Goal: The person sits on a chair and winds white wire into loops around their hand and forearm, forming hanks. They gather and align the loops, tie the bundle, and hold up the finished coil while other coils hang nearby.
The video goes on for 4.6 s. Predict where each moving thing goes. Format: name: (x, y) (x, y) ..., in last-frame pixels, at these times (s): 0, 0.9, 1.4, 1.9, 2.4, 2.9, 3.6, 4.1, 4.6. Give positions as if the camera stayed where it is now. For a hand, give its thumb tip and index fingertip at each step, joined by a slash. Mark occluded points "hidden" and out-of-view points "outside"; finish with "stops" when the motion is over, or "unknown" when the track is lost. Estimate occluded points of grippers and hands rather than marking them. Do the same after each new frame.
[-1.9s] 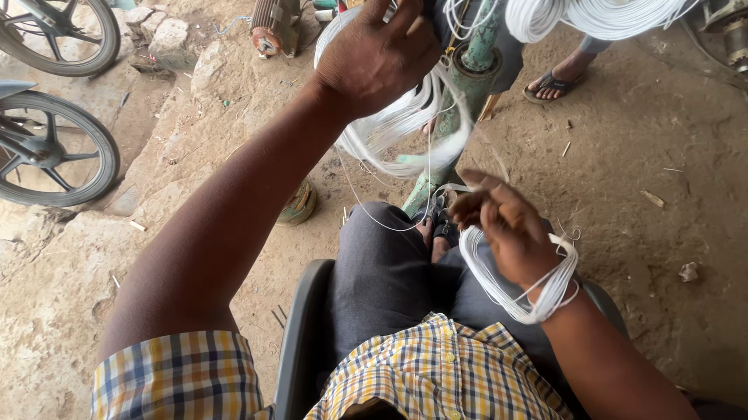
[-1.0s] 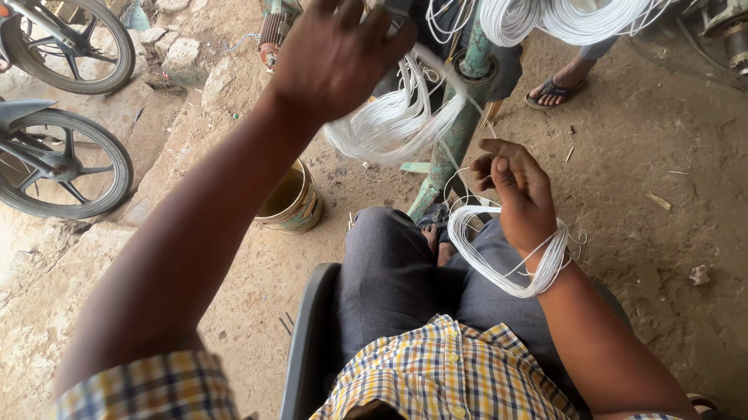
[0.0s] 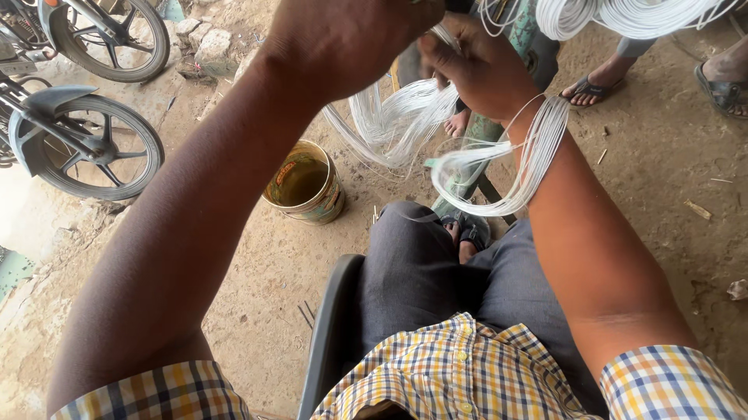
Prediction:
white wire coil: (392, 111) (415, 207) (432, 230) (414, 261) (438, 265) (431, 239) (437, 273) (451, 251) (438, 190)
tied white wire coil: (503, 163) (557, 248) (555, 261) (543, 283) (555, 279) (564, 284) (541, 303) (546, 306) (534, 298)
left hand: (421, 1)/(427, 1) (355, 155)/(364, 158) (318, 159)/(325, 202) (447, 236)/(448, 197) (407, 223)/(403, 225) (434, 211)/(438, 170) (444, 228)/(450, 203) (429, 201)/(423, 199) (409, 130)/(423, 116)
right hand: (419, 46)/(421, 53) (488, 196)/(488, 192) (515, 169)/(509, 182) (471, 216)/(476, 210) (520, 216)/(516, 215) (504, 216)/(495, 182) (463, 228)/(463, 218) (501, 200)/(494, 197) (495, 188)/(498, 152)

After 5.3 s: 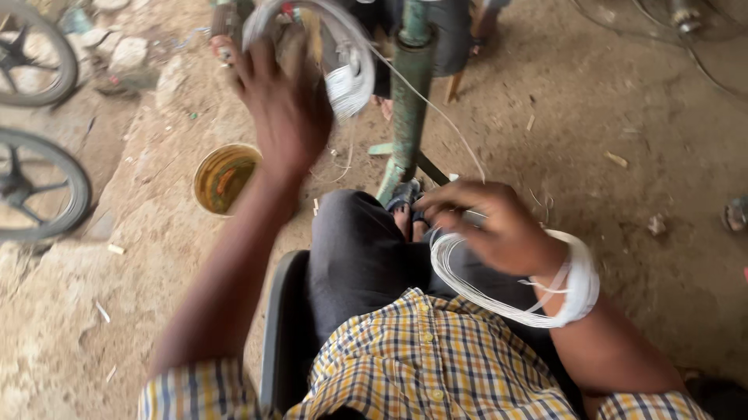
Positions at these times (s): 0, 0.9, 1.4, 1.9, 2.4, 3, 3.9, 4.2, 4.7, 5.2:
white wire coil: (327, 58) (310, 76) stops
tied white wire coil: (514, 278) (477, 215) (477, 231) (525, 196) (396, 228) (490, 248) (527, 266) (539, 230) (631, 255) (553, 270)
left hand: (316, 72)/(313, 44) (611, 148)/(624, 117) (514, 146)/(509, 131) (430, 183)/(431, 179) (432, 251)/(431, 236) (525, 266)/(494, 227) (542, 259)/(549, 219) (636, 387)/(654, 350) (587, 290)/(582, 239) (588, 247)/(579, 218)
right hand: (438, 220)/(425, 205) (584, 93)/(547, 65) (572, 155)/(546, 160) (674, 220)/(673, 148) (497, 259)/(495, 271) (522, 251)/(501, 244) (593, 246)/(564, 228) (632, 250)/(602, 223) (624, 232)/(597, 207) (622, 213)/(594, 197)

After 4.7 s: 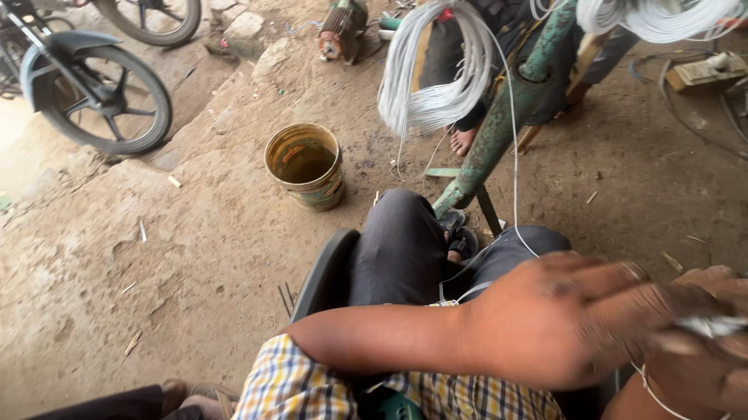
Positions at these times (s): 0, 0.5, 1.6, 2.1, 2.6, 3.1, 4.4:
tied white wire coil: (695, 327) (602, 321) (479, 262) (522, 258) (538, 278) (493, 253) (466, 209)
left hand: (638, 348)/(649, 293) (658, 298)/(655, 269) (368, 113)/(435, 137) (569, 236)/(555, 208) (552, 230)/(550, 214) (481, 180)/(484, 180) (427, 130)/(432, 130)
right hand: (695, 301)/(665, 276) (691, 289)/(658, 270) (496, 322)/(515, 282) (570, 220)/(550, 206) (565, 225)/(544, 225) (513, 220)/(508, 242) (515, 234)/(523, 215)

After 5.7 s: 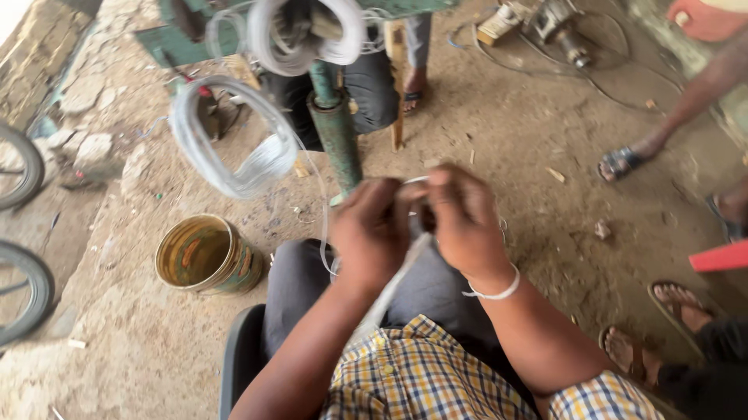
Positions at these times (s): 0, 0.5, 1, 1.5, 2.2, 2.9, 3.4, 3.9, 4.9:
tied white wire coil: (403, 257) (475, 193) (458, 220) (413, 280) (291, 268) (396, 272) (406, 283) (488, 255) (535, 297)
left hand: (415, 185)/(405, 195) (454, 210)/(446, 203) (393, 260)/(390, 227) (419, 277)/(435, 245) (120, 288)/(159, 202) (423, 311)/(405, 265) (401, 273)/(408, 260) (329, 46)/(324, 45) (304, 48)/(300, 52)
right hand: (434, 175)/(424, 198) (531, 127)/(516, 153) (557, 139)/(526, 153) (426, 249)/(445, 204) (398, 289)/(383, 234) (414, 297)/(389, 236) (438, 249)/(426, 232) (546, 236)/(524, 223) (591, 354)/(592, 285)

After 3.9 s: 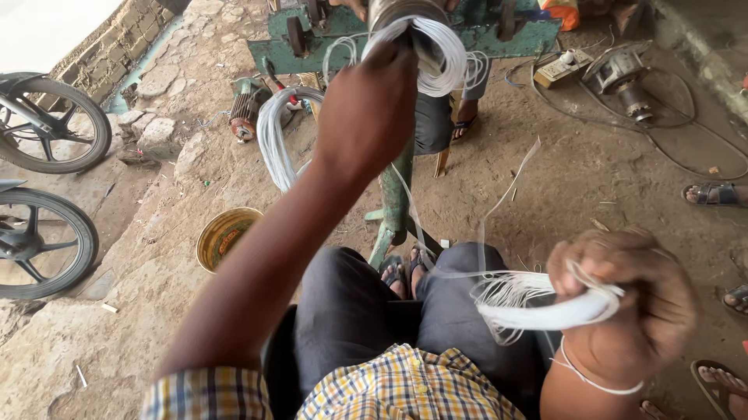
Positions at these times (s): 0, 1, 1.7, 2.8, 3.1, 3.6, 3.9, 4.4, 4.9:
tied white wire coil: (547, 303) (604, 359) (584, 346) (443, 318) (464, 334) (443, 395) (437, 383) (444, 390) (455, 364)
left hand: (410, 73)/(405, 72) (386, 72)/(380, 75) (386, 112)/(398, 63) (443, 324)/(436, 315) (446, 329)/(446, 325) outside/(433, 402) outside/(429, 407) (435, 414)/(435, 396) (437, 374)/(438, 351)
right hand: (616, 296)/(590, 278) outside/(673, 360) (639, 386)/(651, 334) (475, 304)/(473, 301) (485, 337)/(486, 312) (479, 404)/(480, 393) (485, 399)/(479, 387) (478, 401)/(475, 400) (486, 375)/(467, 358)

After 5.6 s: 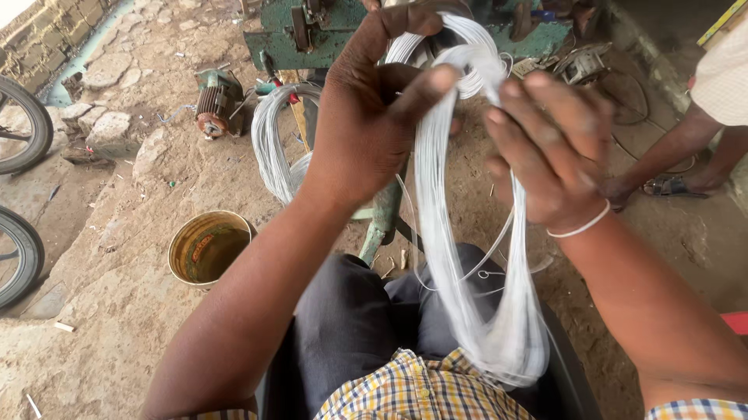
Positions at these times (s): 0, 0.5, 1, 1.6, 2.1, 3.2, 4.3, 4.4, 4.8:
tied white wire coil: (482, 222) (469, 237) (458, 242) (461, 242) (450, 235) (442, 245) (588, 265) (588, 266) (601, 260)
left hand: (456, 95)/(454, 57) (402, 141)/(437, 85) (433, 144)/(437, 93) (431, 123)/(430, 75) (419, 101)/(406, 88) (402, 152)/(400, 136) (407, 86)/(413, 59) (406, 79)/(415, 46) (428, 84)/(433, 65)
right hand: (488, 151)/(491, 110) (466, 133)/(462, 102) (462, 130)/(465, 98) (467, 116)/(466, 83) (463, 111)/(466, 87) (448, 162)/(448, 136) (646, 238)/(639, 207) stops

